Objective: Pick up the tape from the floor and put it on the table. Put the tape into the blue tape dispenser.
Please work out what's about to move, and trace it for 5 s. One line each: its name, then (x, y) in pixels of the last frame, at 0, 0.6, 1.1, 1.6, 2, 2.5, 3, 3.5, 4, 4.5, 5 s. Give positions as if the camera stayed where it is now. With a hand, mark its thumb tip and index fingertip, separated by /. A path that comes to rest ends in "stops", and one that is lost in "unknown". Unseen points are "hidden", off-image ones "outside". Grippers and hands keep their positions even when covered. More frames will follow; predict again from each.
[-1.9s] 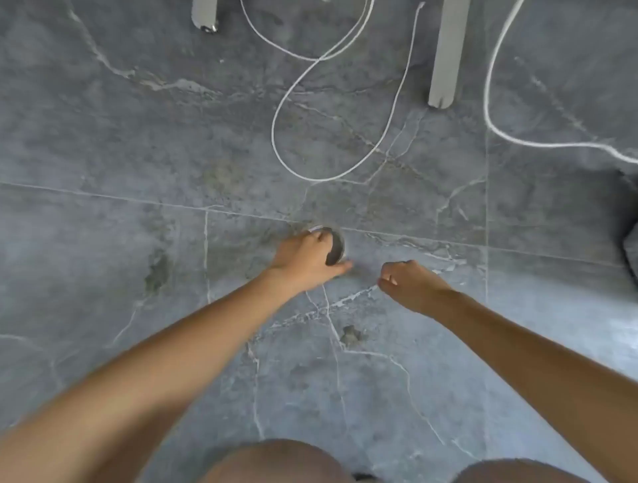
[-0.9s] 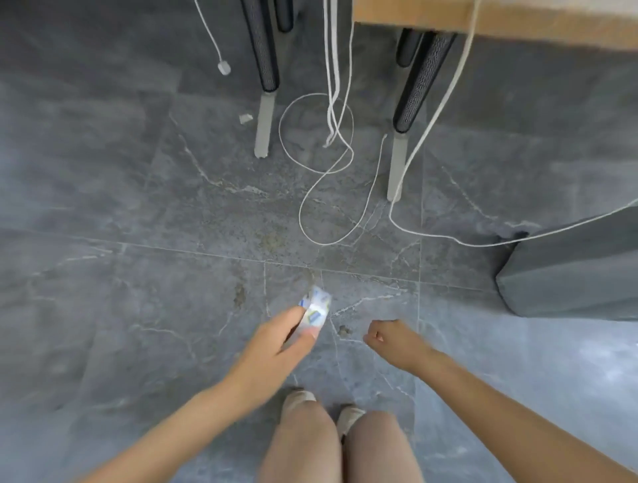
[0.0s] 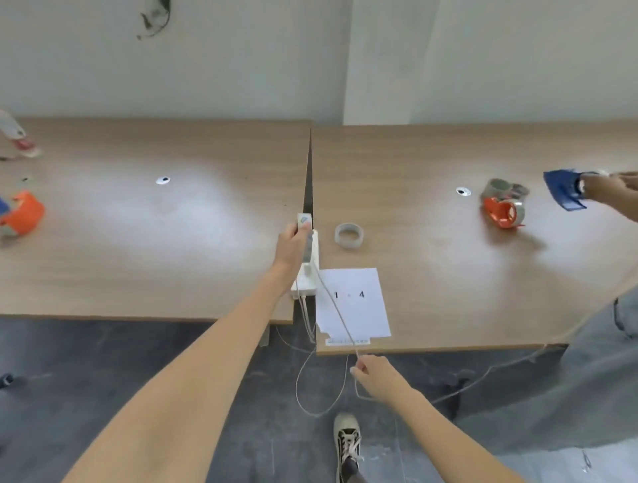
clear tape roll: (305, 232) (309, 190) (303, 197) (305, 179) (297, 209) (250, 227) (136, 249) (96, 253) (5, 258) outside outside
clear tape roll with white core: (349, 236) (349, 236) (349, 234) (338, 175) (335, 194) (289, 226) (194, 246) (136, 248) (43, 255) (4, 251) outside
left hand: (308, 225)/(311, 234) (311, 181)/(315, 186) (302, 190)/(307, 192) (302, 167)/(310, 173) (299, 199)/(301, 207) (250, 218)/(257, 224) (130, 239)/(139, 250) (86, 239)/(102, 252) outside/(5, 254) outside outside
right hand: (352, 368)/(361, 380) (345, 231)/(349, 231) (336, 234)/(341, 237) (336, 171)/(342, 170) (335, 192)/(332, 195) (284, 221)/(286, 233) (185, 243)/(188, 255) (122, 241)/(133, 258) (23, 250)/(33, 263) outside outside

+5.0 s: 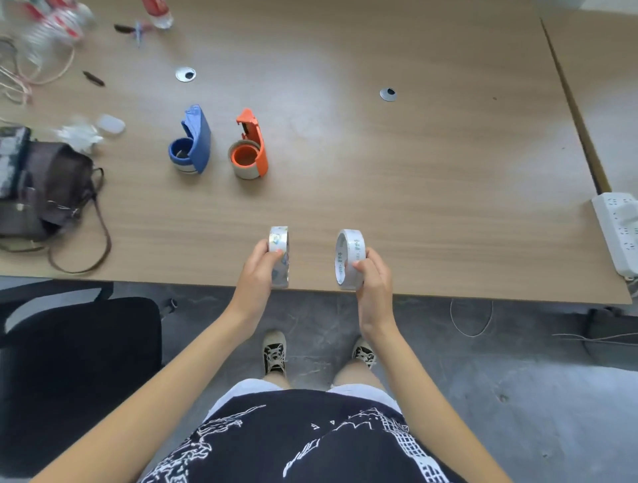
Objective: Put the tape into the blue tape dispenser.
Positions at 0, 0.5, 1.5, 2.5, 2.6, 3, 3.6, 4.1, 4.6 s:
clear tape roll: (279, 256) (206, 242) (172, 199) (174, 206) stops
clear tape roll with white core: (350, 259) (291, 243) (229, 204) (229, 212) stops
blue tape dispenser: (191, 140) (191, 140) (191, 140) (191, 140) (195, 136) (198, 134) (165, 106) (173, 129) (169, 121)
thin, nearly empty tape roll: (184, 165) (184, 165) (184, 165) (184, 165) (189, 168) (189, 163) (134, 105) (138, 108) (149, 110)
left hand: (282, 250)/(292, 254) (201, 235)/(211, 240) (180, 208)/(179, 205) (164, 139)/(169, 139) (171, 136)/(177, 141) (176, 129)/(180, 127) (135, 80)/(145, 88) (145, 78)/(154, 89) (139, 87)/(160, 94)
right hand: (354, 265)/(353, 269) (286, 248)/(283, 254) (206, 232)/(208, 224) (184, 134)/(206, 133) (187, 137)/(206, 132) (197, 140)/(206, 137) (162, 105)/(158, 104) (179, 128)/(177, 133) (144, 87)/(176, 93)

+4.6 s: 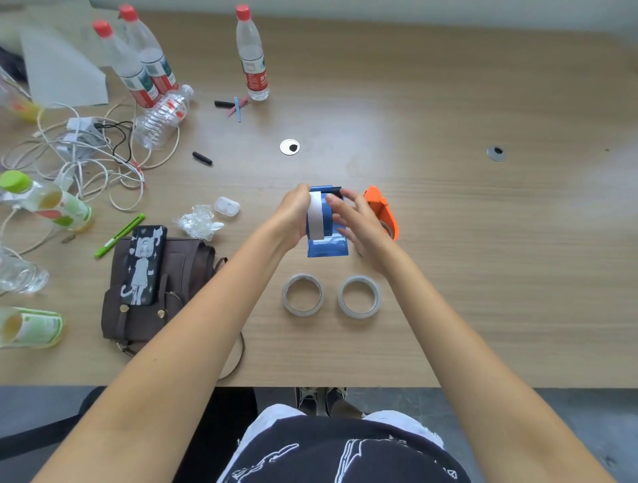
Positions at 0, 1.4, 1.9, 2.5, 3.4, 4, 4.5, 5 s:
clear tape roll with white core: (359, 297) (359, 297) (359, 297) (356, 295) (333, 246) (324, 254) (325, 265) (333, 272)
blue tape dispenser: (327, 221) (309, 227) (316, 232) (315, 242) (328, 249) (337, 256) (334, 266) (333, 273)
thin, nearly empty tape roll: (316, 215) (424, 252) stops
left hand: (308, 193)/(327, 197) (297, 211)/(312, 212) (301, 215)/(316, 218) (301, 226)/(316, 230) (324, 221)/(337, 234) (327, 232)/(343, 240) (322, 221)/(348, 249) (352, 268)/(351, 272)
right hand: (325, 199)/(336, 192) (411, 261)/(430, 240) (375, 267)/(394, 255) (343, 312)/(358, 271) (323, 257)/(334, 222) (309, 271)/(324, 225) (317, 244)/(317, 242) (338, 239)/(341, 263)

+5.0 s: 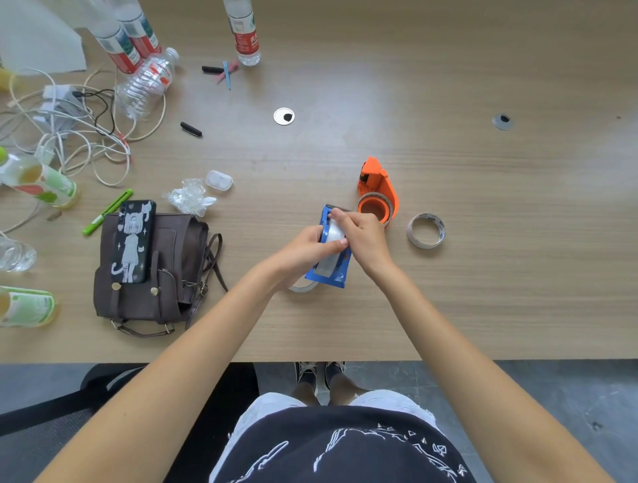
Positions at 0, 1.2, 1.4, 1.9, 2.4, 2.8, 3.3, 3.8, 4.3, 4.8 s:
clear tape roll with white core: (330, 247) (331, 244) (327, 249) (324, 246) (307, 248) (304, 250) (299, 258) (297, 265) stops
blue tape dispenser: (331, 248) (332, 240) (331, 243) (333, 245) (325, 254) (325, 251) (327, 259) (325, 263) (336, 263) (335, 262)
left hand: (350, 242)/(349, 247) (347, 235)/(347, 240) (345, 239)/(345, 245) (340, 229)/(341, 244) (332, 221)/(305, 247) (326, 220)/(315, 249) (318, 229)/(322, 248) (316, 235)/(319, 255) (321, 237)/(328, 255) (315, 241)/(321, 256)
right hand: (335, 212)/(339, 237) (338, 220)/(336, 221) (338, 225)/(334, 226) (337, 220)/(334, 224) (346, 197)/(343, 206) (333, 211)/(348, 221) (344, 210)/(347, 223) (351, 205)/(350, 212) (358, 181)/(368, 192) (365, 181)/(370, 193)

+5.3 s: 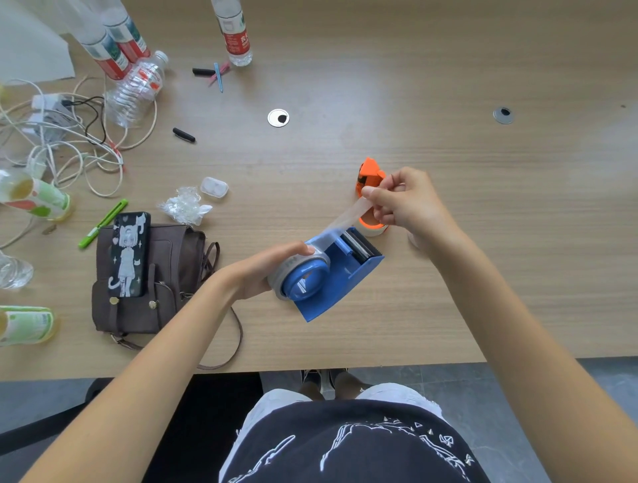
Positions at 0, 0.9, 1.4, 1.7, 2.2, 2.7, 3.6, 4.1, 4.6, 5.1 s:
clear tape roll with white core: (300, 274) (300, 271) (299, 278) (298, 282) (294, 281) (289, 291) (312, 269) (314, 246) (294, 185) (292, 180)
blue tape dispenser: (332, 271) (326, 268) (326, 274) (326, 280) (327, 278) (323, 288) (341, 253) (339, 226) (305, 170) (301, 166)
left hand: (317, 251)/(322, 266) (300, 254)/(314, 265) (302, 258)/(312, 272) (301, 263)/(309, 275) (305, 263)/(312, 274) (305, 269)/(312, 281) (323, 249)/(327, 263) (323, 226)/(324, 238) (285, 150)/(289, 181) (269, 161)/(302, 175)
right hand: (363, 192)/(382, 189) (360, 254)/(366, 243) (360, 245)/(364, 236) (358, 238)/(369, 226) (351, 225)/(362, 224) (356, 219)/(364, 223) (353, 230)/(344, 227) (334, 201)/(334, 202) (315, 178)/(308, 191) (288, 173)/(303, 182)

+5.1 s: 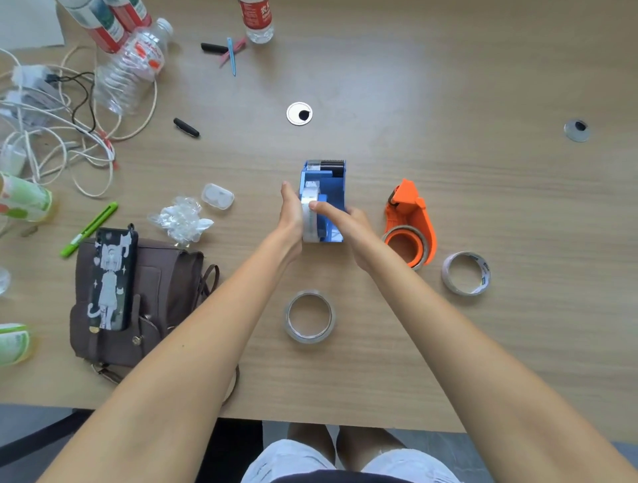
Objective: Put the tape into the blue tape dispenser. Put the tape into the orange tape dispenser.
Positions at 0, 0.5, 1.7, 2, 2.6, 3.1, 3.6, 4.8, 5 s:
clear tape roll with white core: (310, 215) (319, 222) (327, 221) stops
blue tape dispenser: (324, 200) (330, 211) (338, 216) stops
orange tape dispenser: (409, 223) (409, 223) (409, 223) (409, 223) (413, 225) (441, 202) (439, 213) (412, 284) (407, 281)
wide beige tape roll: (405, 248) (405, 248) (405, 248) (405, 248) (407, 249) (424, 230) (402, 237) (514, 340) (511, 334)
left hand: (284, 179)/(322, 194) (296, 185)/(315, 203) (298, 177)/(298, 180) (374, 233)/(378, 223) (376, 252)/(387, 247) (392, 227)/(413, 225) (363, 222)/(384, 224) (396, 237)/(401, 258) (391, 236)/(396, 255)
right hand: (306, 202)/(323, 204) (316, 204)/(335, 213) (390, 186)/(398, 185) (418, 240)/(435, 236) (420, 243)/(424, 238) (435, 226)/(431, 230) (487, 217)/(469, 229) (483, 346)/(535, 328) (479, 340)/(530, 323)

